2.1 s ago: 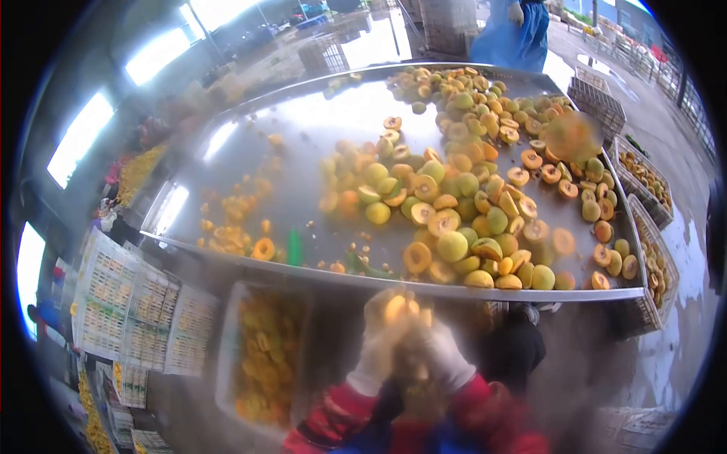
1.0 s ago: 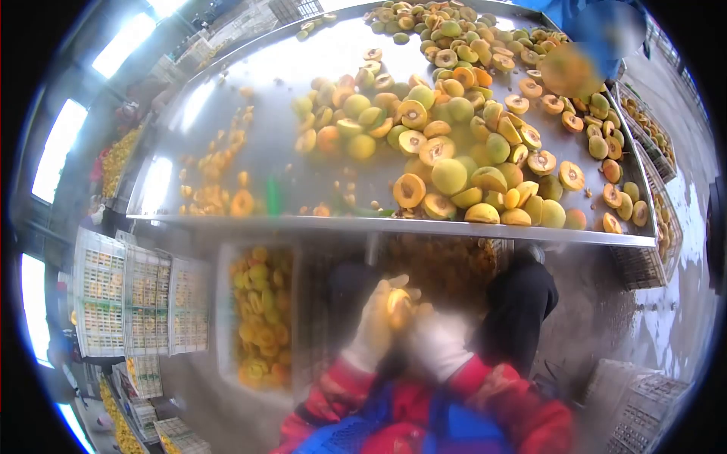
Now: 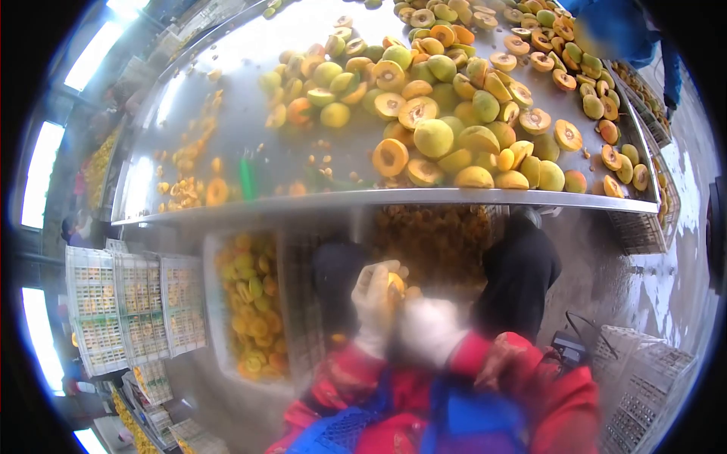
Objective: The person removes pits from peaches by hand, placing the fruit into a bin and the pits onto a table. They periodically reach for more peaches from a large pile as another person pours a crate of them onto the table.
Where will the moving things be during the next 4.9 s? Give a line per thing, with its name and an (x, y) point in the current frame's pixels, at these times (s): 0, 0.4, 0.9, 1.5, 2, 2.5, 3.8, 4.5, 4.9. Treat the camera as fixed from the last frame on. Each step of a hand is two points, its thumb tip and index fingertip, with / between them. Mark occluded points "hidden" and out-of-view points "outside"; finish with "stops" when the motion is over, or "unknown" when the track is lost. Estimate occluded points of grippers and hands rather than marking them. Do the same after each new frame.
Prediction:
metal pitting tool: (409, 295) (396, 304) (402, 315) (434, 277) (454, 255) (458, 237) (426, 300) (414, 306) (415, 305)
yellow peach half: (393, 289) (394, 289) (403, 300) (373, 277) hidden hidden hidden hidden hidden
orange peach half: (390, 157) (390, 157) (390, 157) (390, 157) (390, 157) (388, 157) (407, 299) (410, 300) (414, 297)
left hand: (377, 268)/(394, 266) (373, 268)/(391, 264) (400, 281)/(414, 284) (337, 252)/(376, 245) (265, 259)/(258, 243) (398, 164)/(377, 146) (401, 277)/(413, 283) (405, 279)/(413, 278) (410, 277)/(422, 286)
right hand: (407, 319)/(410, 309) (393, 320)/(394, 318) (396, 340)/(404, 344) (421, 291)/(418, 293) (451, 270)/(445, 273) (448, 216)/(449, 221) (432, 317)/(433, 312) (408, 324)/(403, 327) (414, 318)/(418, 311)

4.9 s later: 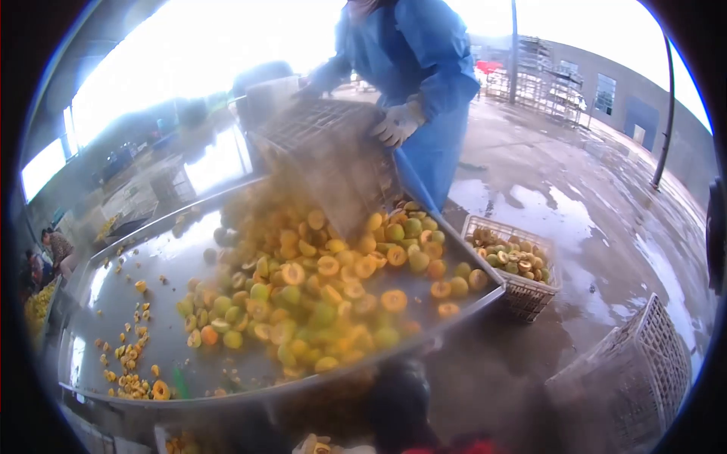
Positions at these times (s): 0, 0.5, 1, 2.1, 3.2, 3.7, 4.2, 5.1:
metal pitting tool: (315, 448) (301, 440) (321, 428) (321, 436) (324, 435) (320, 435) (312, 430) (300, 420)
orange peach half: (321, 447) (292, 426) (294, 433) (301, 435) (312, 426) (312, 424) (303, 413) (282, 433)
left hand: (312, 435)/(325, 440) (275, 414)/(289, 410) (279, 419)/(296, 416) (286, 412)/(303, 418) (305, 409)/(319, 414) (308, 411)/(318, 413) (295, 409)/(298, 402) (262, 422)/(283, 415)
right hand: outside (295, 449)/(301, 452) (325, 445)/(328, 439) outside/(328, 444) (327, 453)/(329, 451) (321, 452)/outside (315, 441)/(319, 436) (299, 441)/(301, 431)

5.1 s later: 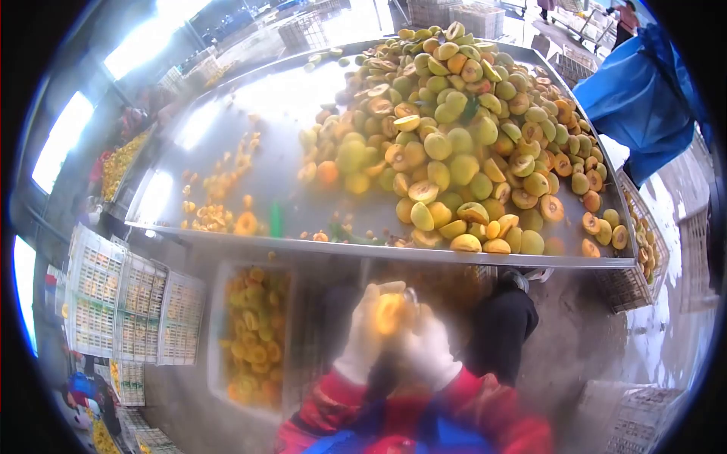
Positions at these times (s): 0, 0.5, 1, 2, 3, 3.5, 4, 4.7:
metal pitting tool: (411, 301) (409, 327) (403, 332) (403, 348) (432, 336) (455, 313) (443, 319) (429, 326)
orange peach half: (390, 312) (386, 323) (389, 326) (401, 330) hidden hidden hidden hidden
yellow peach half: hidden hidden hidden hidden hidden (414, 239) (398, 276) (376, 323)
left hand: (372, 291)/(399, 289) (371, 302)/(391, 304) (383, 304)/(390, 311) (396, 319)/(406, 316) (385, 239)/(374, 224) (414, 239)/(409, 214) (392, 317)/(411, 321) (357, 315)/(375, 303)
right hand: (398, 326)/(406, 314) (406, 341)/(410, 338) (404, 348)/(407, 341) (394, 367)/(402, 372) (418, 346)/(423, 349) (439, 324)/(437, 329) (409, 338)/(411, 329) (421, 335)/(426, 335)

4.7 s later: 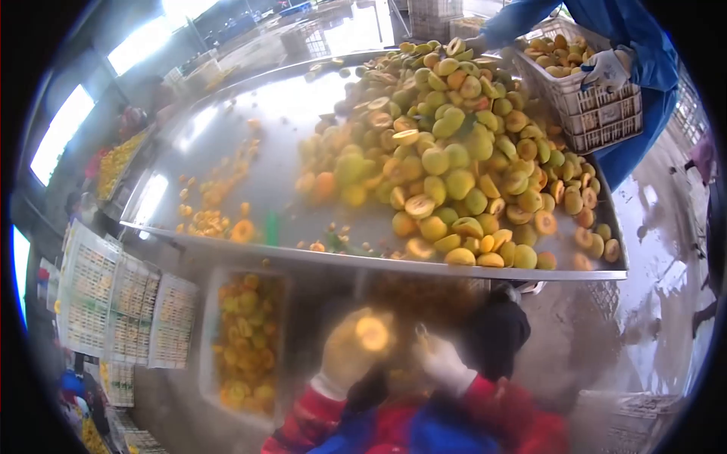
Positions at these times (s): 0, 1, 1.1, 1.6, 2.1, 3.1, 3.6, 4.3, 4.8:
metal pitting tool: (423, 336) (398, 346) (396, 345) (390, 351) (383, 361) (398, 342) (405, 334) (395, 324) (389, 326)
yellow peach half: (371, 333) (377, 342) (376, 342) (378, 342) (386, 345) (329, 328) hidden hidden hidden
green peach half: hidden hidden hidden (328, 224) (328, 224) (328, 224) (328, 224) (359, 313) (367, 323)
left hand: (352, 325)/(370, 313) (364, 324)/(380, 324) (364, 324)/(381, 325) (368, 320)/(383, 327) (382, 333)/(392, 332) (307, 308)/(331, 307) (320, 240)/(316, 227) (337, 295)/(362, 292) (352, 298)/(372, 304)
right hand: (414, 344)/(420, 345) (391, 361)/(396, 358) (391, 364)/(393, 361) (380, 375)/(387, 371) (376, 376)/(381, 383) (396, 350)/(402, 349) (395, 345)/(396, 347) (380, 335)/(392, 331) (389, 342)/(391, 337)

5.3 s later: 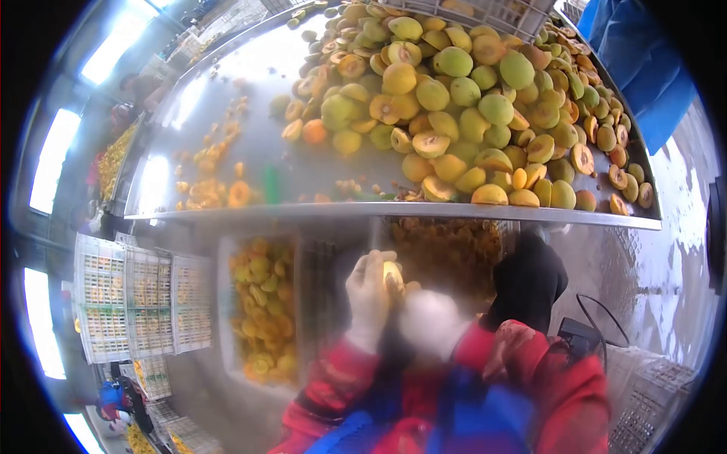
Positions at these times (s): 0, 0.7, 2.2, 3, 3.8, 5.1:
metal pitting tool: (409, 291) (411, 316) hidden (451, 287) hidden (412, 289)
green peach half: (392, 280) (410, 296) hidden (372, 292) hidden hidden
red-orange peach half: (315, 132) (315, 132) (315, 132) (315, 132) (282, 147) (389, 286)
left hand: (372, 252)/(395, 260) (402, 283)/(414, 279) (415, 294)/(428, 294) (335, 268)/(370, 257) (302, 159)/(283, 142) (370, 270)/(388, 262)
right hand: (403, 313)/(410, 305) (406, 340)/(414, 346) (409, 344)/(417, 347) (434, 310)/(437, 311) (431, 302)/(436, 298) (409, 305)/(413, 302)

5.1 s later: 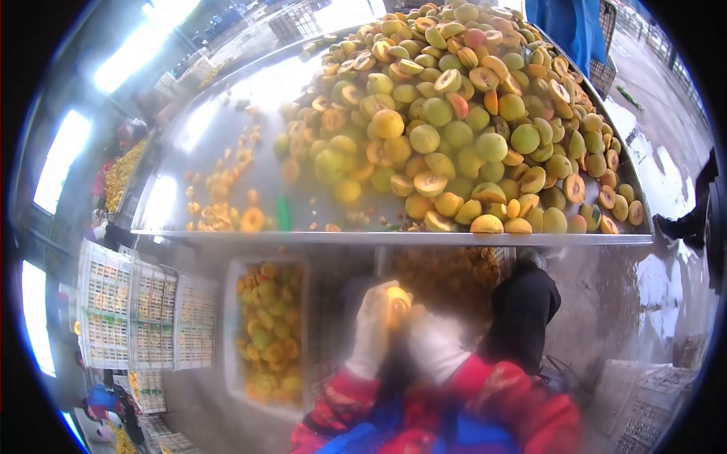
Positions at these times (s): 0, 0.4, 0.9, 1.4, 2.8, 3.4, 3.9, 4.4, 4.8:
metal pitting tool: (416, 311) (417, 315) (419, 314) (419, 315) (411, 323) (458, 320) (441, 317) (422, 313) (418, 309)
red-orange peach half: (396, 304) (399, 306) (409, 303) (409, 302) (415, 304) hidden hidden hidden hidden
yellow-green peach half: (346, 191) (346, 191) (346, 191) (346, 191) (346, 191) (346, 191) (362, 237) (384, 301) (395, 306)
left hand: (379, 292)/(394, 286) (386, 289)/(400, 292) (399, 288)/(406, 288) (398, 287)/(409, 287) (401, 289)/(411, 282) (270, 307)/(265, 296) (363, 193)/(344, 178) (359, 282)/(390, 279) (375, 290)/(401, 287)
right hand: (413, 326)/(416, 324) (417, 336)/(418, 325) (414, 337)/(416, 327) (414, 340)/(418, 329) (397, 337)/(405, 348) (445, 330)/(447, 331) (431, 324)/(433, 329) (413, 323)/(422, 315) (420, 321)/(423, 318)

